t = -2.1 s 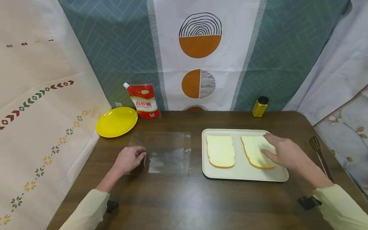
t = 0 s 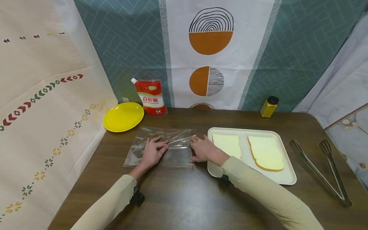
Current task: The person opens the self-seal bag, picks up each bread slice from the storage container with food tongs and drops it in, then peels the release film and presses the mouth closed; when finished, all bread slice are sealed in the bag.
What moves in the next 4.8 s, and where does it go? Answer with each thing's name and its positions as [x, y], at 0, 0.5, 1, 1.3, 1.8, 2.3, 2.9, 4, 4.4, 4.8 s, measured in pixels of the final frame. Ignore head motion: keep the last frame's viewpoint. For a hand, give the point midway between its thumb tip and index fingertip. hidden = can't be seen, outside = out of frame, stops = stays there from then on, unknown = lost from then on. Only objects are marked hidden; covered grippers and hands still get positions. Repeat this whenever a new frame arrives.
left hand: [167, 147] [164, 143] [162, 140] [163, 138] [163, 141] stops
right hand: [188, 153] [187, 152] [185, 154] [186, 154] [181, 153] [180, 153] [179, 154] [213, 142] [289, 146] [332, 168]

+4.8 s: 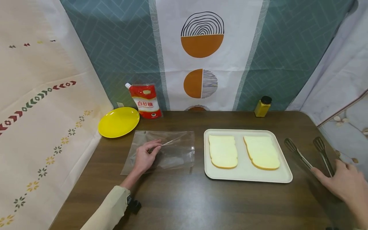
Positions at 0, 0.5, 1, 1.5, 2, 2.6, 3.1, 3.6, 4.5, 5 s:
metal food tongs: [318, 165] [318, 167] [318, 165] [311, 165] [293, 176] [280, 181] [275, 181] [274, 180] [275, 183] [276, 183]
right hand: [326, 165] [323, 173] [323, 168] [317, 168] [296, 178] [283, 184] [277, 184] stops

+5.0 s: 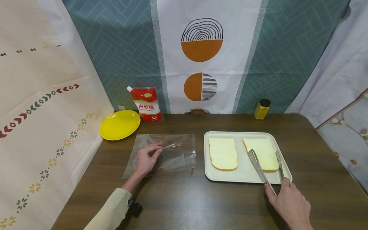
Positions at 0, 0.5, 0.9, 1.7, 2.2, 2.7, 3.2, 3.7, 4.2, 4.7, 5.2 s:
clear plastic self-seal bag: [162, 155] [162, 155] [163, 155] [163, 155] [163, 154] [164, 153] [164, 154] [166, 153] [165, 154] [168, 152] [169, 151]
metal food tongs: [273, 176] [274, 175] [271, 168] [251, 163] [232, 161] [224, 159] [220, 159] [204, 157] [196, 155] [192, 155] [192, 153]
slice of white bread: [262, 155] [262, 149] [256, 141] [227, 142] [206, 149] [198, 151] [195, 153] [180, 154] [172, 154] [169, 154] [168, 152]
right hand: [276, 188] [278, 186] [275, 179] [255, 166] [238, 166] [230, 162] [227, 162] [211, 159] [201, 156] [197, 156] [196, 154]

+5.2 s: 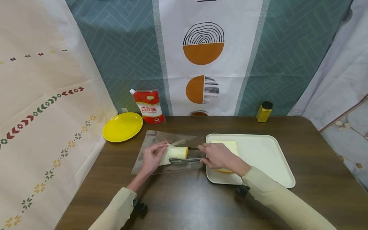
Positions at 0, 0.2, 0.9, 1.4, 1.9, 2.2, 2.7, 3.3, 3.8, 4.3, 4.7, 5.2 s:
metal food tongs: [193, 155] [193, 155] [190, 155] [189, 154] [187, 154] [187, 152] [188, 151] [187, 149] [186, 148] [190, 148] [203, 149] [234, 147]
left hand: [165, 147] [165, 147] [165, 146] [165, 145] [165, 144] [165, 144] [166, 143] [160, 143] stops
right hand: [198, 156] [198, 155] [195, 155] [193, 155] [191, 154] [192, 153] [195, 151] [192, 149] [191, 148] [196, 147] [211, 152] [239, 155]

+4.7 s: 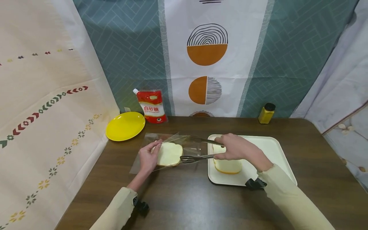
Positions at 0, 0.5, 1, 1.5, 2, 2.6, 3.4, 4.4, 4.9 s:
metal food tongs: [206, 149] [237, 148] [249, 161] [248, 175] [241, 182] [236, 183] [241, 176] stops
right hand: [214, 152] [241, 155] [253, 171] [252, 187] [246, 192] [239, 193] [246, 188] [246, 184] [246, 184]

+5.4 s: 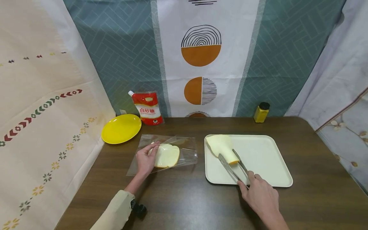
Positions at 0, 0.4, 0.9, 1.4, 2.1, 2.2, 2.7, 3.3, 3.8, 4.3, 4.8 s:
metal food tongs: [240, 172] [243, 170] [246, 164] [240, 162] [230, 160] [229, 159] [222, 159] [216, 159] [208, 156] [198, 154] [191, 153]
slice of white bread: [223, 149] [222, 147] [221, 143] [212, 145] [201, 149] [200, 150] [193, 153] [187, 156] [180, 154] [172, 152] [167, 152]
right hand: [244, 181] [247, 177] [250, 170] [245, 166] [238, 161] [237, 161] [230, 161] [222, 160] [214, 157] [203, 155] [195, 155]

